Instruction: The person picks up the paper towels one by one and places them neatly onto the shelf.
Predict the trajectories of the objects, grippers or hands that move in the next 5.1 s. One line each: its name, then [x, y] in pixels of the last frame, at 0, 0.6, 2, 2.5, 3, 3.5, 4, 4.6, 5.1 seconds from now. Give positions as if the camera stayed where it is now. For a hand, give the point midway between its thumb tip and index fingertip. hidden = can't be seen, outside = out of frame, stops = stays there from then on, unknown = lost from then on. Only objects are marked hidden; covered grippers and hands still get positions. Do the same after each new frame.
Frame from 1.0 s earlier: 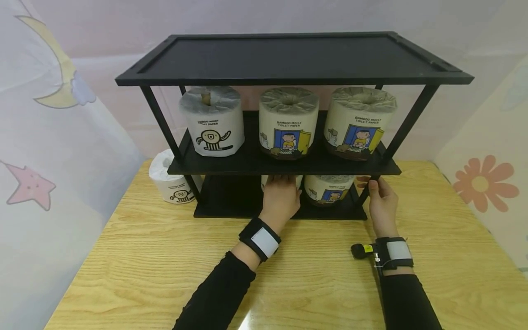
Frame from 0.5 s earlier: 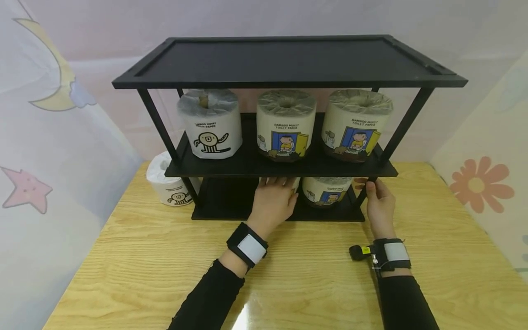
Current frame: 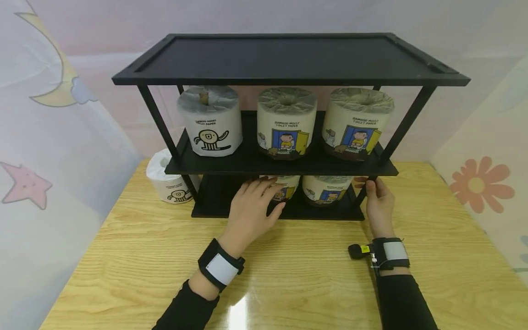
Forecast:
white paper roll with striped cartoon figure: [170, 179] [170, 179] [170, 179] [172, 178] [172, 178] [170, 180] [164, 184] [161, 196] [172, 210]
left hand: [288, 194] [258, 209] [162, 183] [174, 180] [178, 178] [175, 181] [170, 184] [169, 199] [180, 213]

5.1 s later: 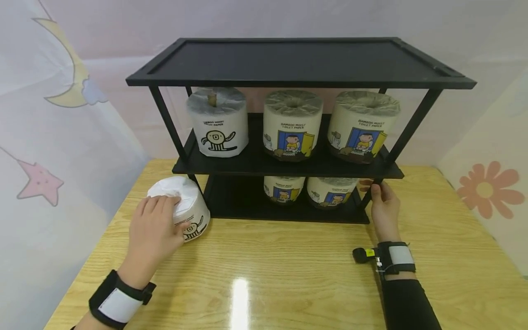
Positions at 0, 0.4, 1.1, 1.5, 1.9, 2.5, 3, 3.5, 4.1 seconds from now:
white paper roll with striped cartoon figure: [179, 209] [191, 214] [216, 208] [222, 203] [223, 199] [225, 193] [230, 188] stops
left hand: [186, 212] [199, 218] [223, 211] [230, 205] [232, 198] [237, 189] [237, 182] [244, 176] [241, 179]

